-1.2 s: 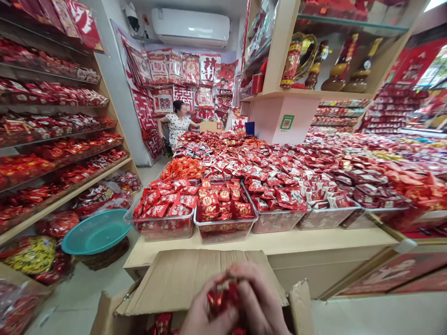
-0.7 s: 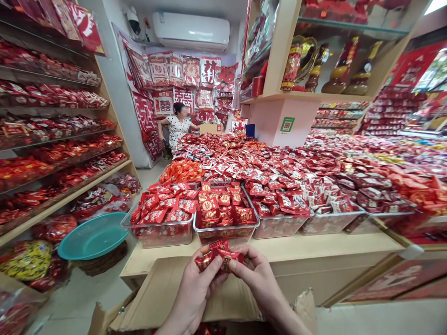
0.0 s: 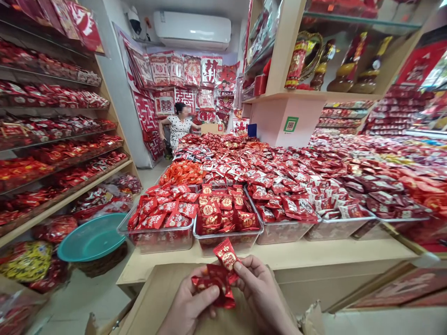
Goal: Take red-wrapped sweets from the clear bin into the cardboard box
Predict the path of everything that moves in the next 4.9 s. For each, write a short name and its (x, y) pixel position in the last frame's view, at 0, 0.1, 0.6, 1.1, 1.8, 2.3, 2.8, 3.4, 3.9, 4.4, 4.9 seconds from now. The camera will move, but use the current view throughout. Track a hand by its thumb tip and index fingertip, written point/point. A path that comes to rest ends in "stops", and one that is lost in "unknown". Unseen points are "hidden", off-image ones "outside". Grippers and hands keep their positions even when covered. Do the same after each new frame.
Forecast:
red-wrapped sweet with gold print: (226, 255) (222, 258) (239, 261) (241, 248) (236, 219) hidden hidden hidden hidden hidden hidden
red-wrapped sweet with gold print: (219, 282) (224, 282) (214, 286) (211, 284) (212, 285) (214, 281) (229, 262) (219, 280) (230, 216) (228, 209) (229, 212)
red-wrapped sweet with gold print: (203, 284) (206, 284) (198, 289) (197, 288) (198, 290) (199, 287) (203, 276) (210, 296) (213, 283) (212, 284) (213, 287)
left hand: (218, 283)/(216, 269) (225, 290)/(222, 274) (216, 290)/(215, 277) (213, 286)/(210, 275) (214, 289)/(210, 278) (214, 286)/(209, 272) (203, 275)/(197, 261) (214, 279)/(219, 283) (207, 278)/(209, 276) (209, 282)/(209, 277) (214, 286)/(215, 282)
right hand: (239, 264)/(241, 270) (235, 269)/(238, 274) (242, 252)/(244, 253) (249, 245)/(257, 248) (237, 213)/(233, 214) (237, 229)/(231, 225) (236, 250)/(236, 254) (227, 272)/(231, 276) (237, 216)/(236, 210) (234, 203)/(231, 206) (216, 297)/(216, 289)

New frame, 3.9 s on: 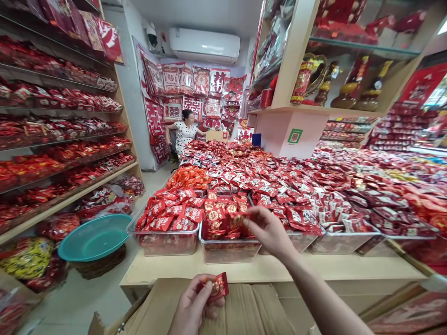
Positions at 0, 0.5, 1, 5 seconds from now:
left hand: (213, 282)/(214, 281) (215, 286)/(214, 282) (219, 290)/(220, 287) unknown
right hand: (244, 222)/(243, 216) (240, 209)/(237, 212) (221, 302)/(221, 295) (258, 205)/(257, 205)

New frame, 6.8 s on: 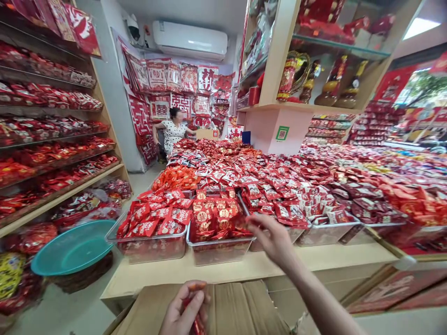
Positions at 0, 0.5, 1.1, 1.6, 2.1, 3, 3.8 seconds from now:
red-wrapped sweet with gold print: (193, 315) (196, 307) (199, 298) (206, 289) (204, 290) (207, 284) (204, 291)
right hand: (247, 230)/(242, 224) (243, 209)/(238, 209) (236, 227)/(232, 226) (208, 298)/(209, 301) (214, 281)/(213, 290) (217, 277)/(220, 285) (213, 297)/(209, 281)

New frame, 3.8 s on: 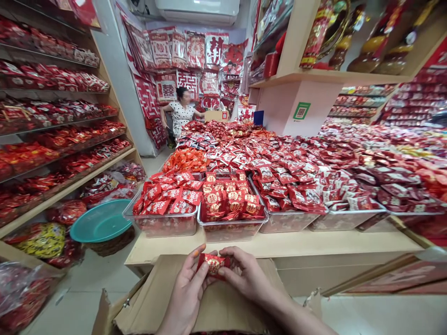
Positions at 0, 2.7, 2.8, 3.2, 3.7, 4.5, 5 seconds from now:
red-wrapped sweet with gold print: (214, 264) (214, 175) (212, 170) (212, 173) hidden hidden hidden
red-wrapped sweet with gold print: hidden hidden hidden hidden (214, 271) (218, 269) (235, 181)
right hand: (222, 270)/(218, 256) (215, 178)/(214, 177) (211, 169)/(213, 169) (217, 168)/(216, 169) (229, 207)/(225, 209) (228, 266)/(227, 263) (236, 182)/(233, 181)

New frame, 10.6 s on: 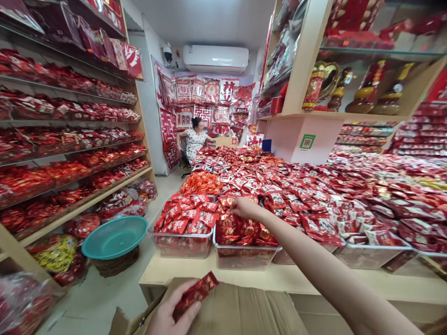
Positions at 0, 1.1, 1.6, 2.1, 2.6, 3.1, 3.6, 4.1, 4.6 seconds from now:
red-wrapped sweet with gold print: hidden (240, 229) (227, 205) (241, 205) hidden hidden hidden hidden hidden
red-wrapped sweet with gold print: hidden (211, 277) (212, 277) (214, 277) (215, 277) (242, 269) (250, 264) (246, 267) (246, 269)
right hand: (234, 211)/(232, 212) (246, 232)/(246, 226) (231, 206)/(228, 204) (246, 210)/(248, 212) (252, 226)/(247, 226) (248, 270)/(244, 268) (257, 269)/(251, 267) (253, 273)/(245, 264) (253, 275)/(245, 268)

